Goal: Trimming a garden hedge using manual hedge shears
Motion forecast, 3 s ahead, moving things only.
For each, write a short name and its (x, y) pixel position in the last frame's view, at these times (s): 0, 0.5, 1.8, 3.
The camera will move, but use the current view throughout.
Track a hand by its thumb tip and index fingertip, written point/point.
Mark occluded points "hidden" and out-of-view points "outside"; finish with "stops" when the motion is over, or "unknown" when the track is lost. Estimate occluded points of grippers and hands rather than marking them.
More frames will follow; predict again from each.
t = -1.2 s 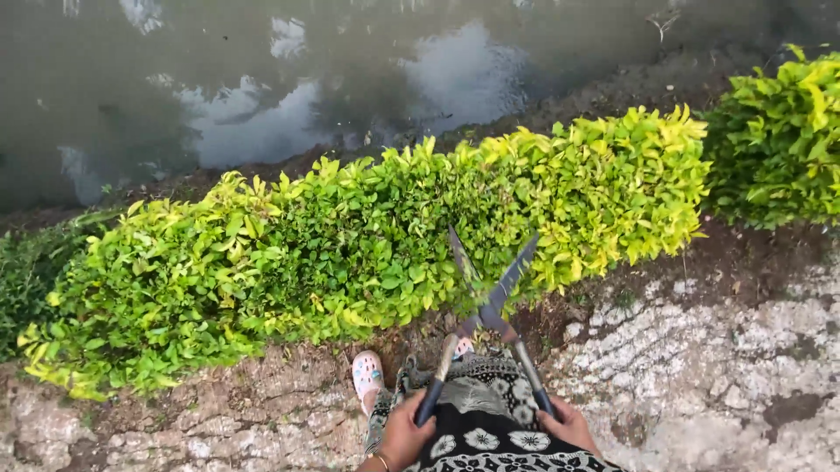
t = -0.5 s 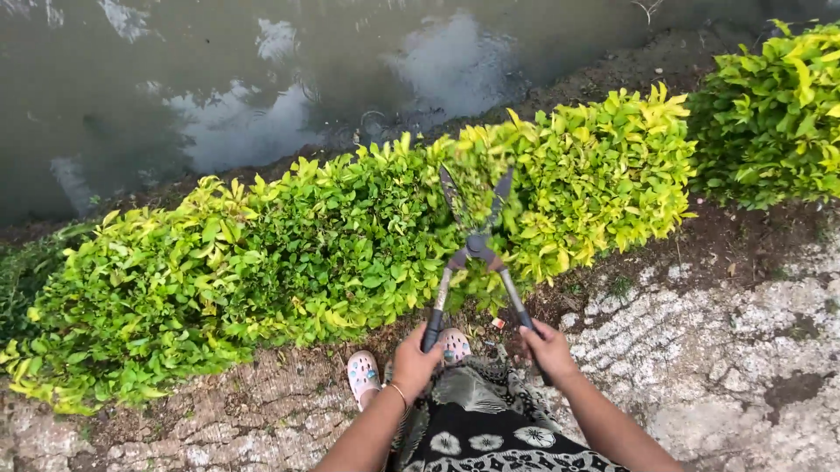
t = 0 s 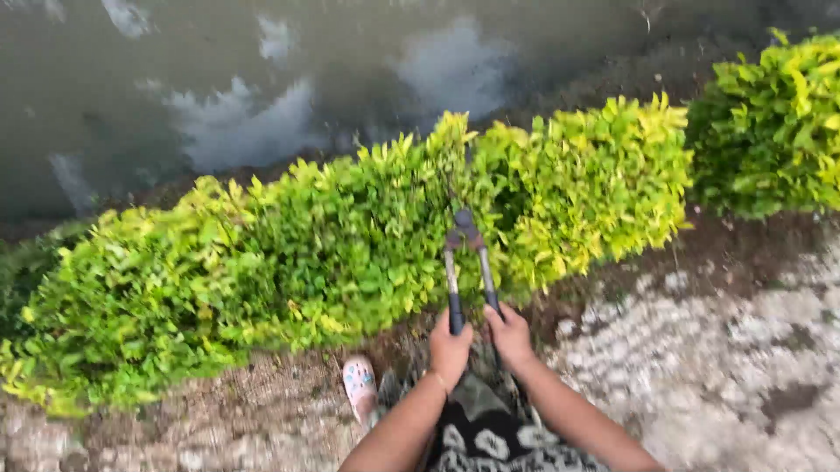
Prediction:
hedge shears with black grips: (465, 222) (467, 201) (436, 204) (514, 293)
left hand: (469, 327)/(455, 310) (445, 312)/(432, 294) (424, 313)/(417, 300) (401, 458)/(397, 437)
right hand: (485, 309)/(483, 314) (521, 287)/(519, 288) (479, 286)/(483, 281) (514, 389)/(520, 371)

